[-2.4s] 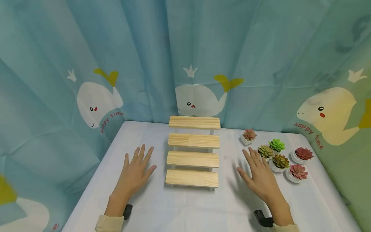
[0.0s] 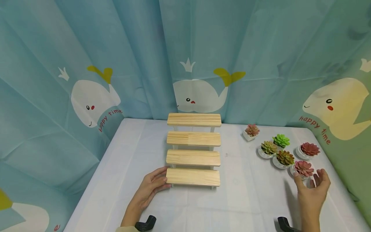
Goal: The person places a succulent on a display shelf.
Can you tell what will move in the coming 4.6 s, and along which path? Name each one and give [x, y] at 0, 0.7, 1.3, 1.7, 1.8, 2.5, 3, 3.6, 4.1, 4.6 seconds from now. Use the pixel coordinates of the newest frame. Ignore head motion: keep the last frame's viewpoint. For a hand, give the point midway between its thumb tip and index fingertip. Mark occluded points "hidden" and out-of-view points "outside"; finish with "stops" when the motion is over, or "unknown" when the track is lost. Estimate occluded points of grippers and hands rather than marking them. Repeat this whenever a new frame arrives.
pink succulent in round white pot: [303, 170] [302, 170] [304, 173] [302, 181] [299, 182] [277, 183] [258, 177] [246, 159] [234, 144] [227, 125]
right hand: [310, 171] [306, 171] [308, 175] [304, 183] [302, 185] [278, 184] [260, 179] [248, 162] [236, 146] [228, 128]

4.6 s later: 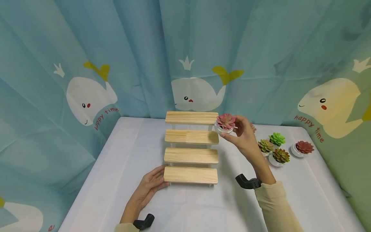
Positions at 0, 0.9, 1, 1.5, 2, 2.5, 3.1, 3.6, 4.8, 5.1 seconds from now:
pink succulent in round white pot: [225, 124] [214, 113] stops
right hand: [226, 126] [215, 114] [215, 114] [215, 114] [225, 118] [244, 126] [262, 135] [280, 144] [285, 156] [282, 156]

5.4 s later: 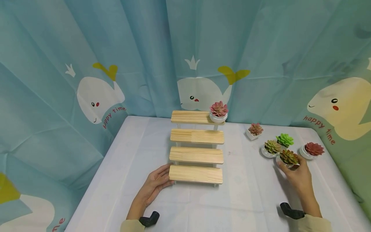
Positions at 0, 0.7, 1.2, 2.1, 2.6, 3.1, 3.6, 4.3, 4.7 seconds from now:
dark olive and red succulent in round white pot: [288, 159] [287, 161] [281, 161] [248, 150] [232, 143] [218, 137] [201, 132] [182, 116] [180, 112]
right hand: [288, 159] [288, 162] [280, 163] [245, 151] [229, 145] [216, 140] [199, 134] [181, 118] [178, 113]

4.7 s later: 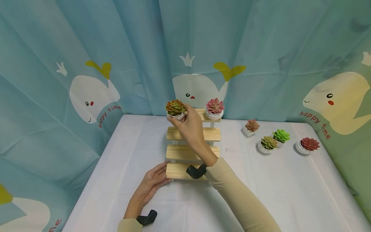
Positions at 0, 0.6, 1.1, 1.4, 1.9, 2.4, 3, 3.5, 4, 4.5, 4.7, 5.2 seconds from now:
right hand: [174, 112] [174, 110] [175, 111] [179, 112] [187, 118] [199, 129] [228, 133] [250, 135] [269, 140] [272, 144] stops

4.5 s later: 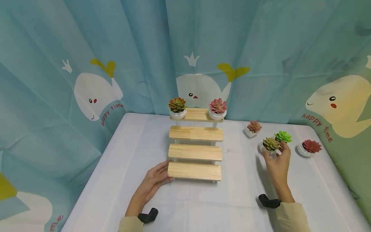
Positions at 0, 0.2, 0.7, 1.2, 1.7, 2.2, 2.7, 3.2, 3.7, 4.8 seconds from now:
pale green succulent in round white pot: [270, 146] [269, 146] [270, 146] [267, 147] [253, 144] [236, 140] [226, 136] [211, 134] [197, 132] [182, 130]
right hand: [274, 146] [273, 147] [273, 146] [270, 146] [254, 144] [238, 141] [228, 137] [213, 135] [198, 132] [182, 130]

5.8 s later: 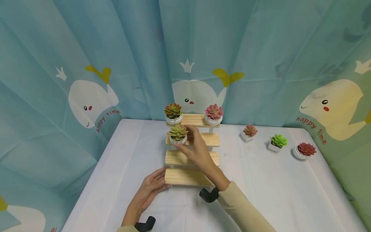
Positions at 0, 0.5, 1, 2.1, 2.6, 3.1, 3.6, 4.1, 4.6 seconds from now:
right hand: [180, 135] [191, 139] [205, 140] [248, 131] [253, 131] [254, 132] [253, 132] [252, 131] [248, 129]

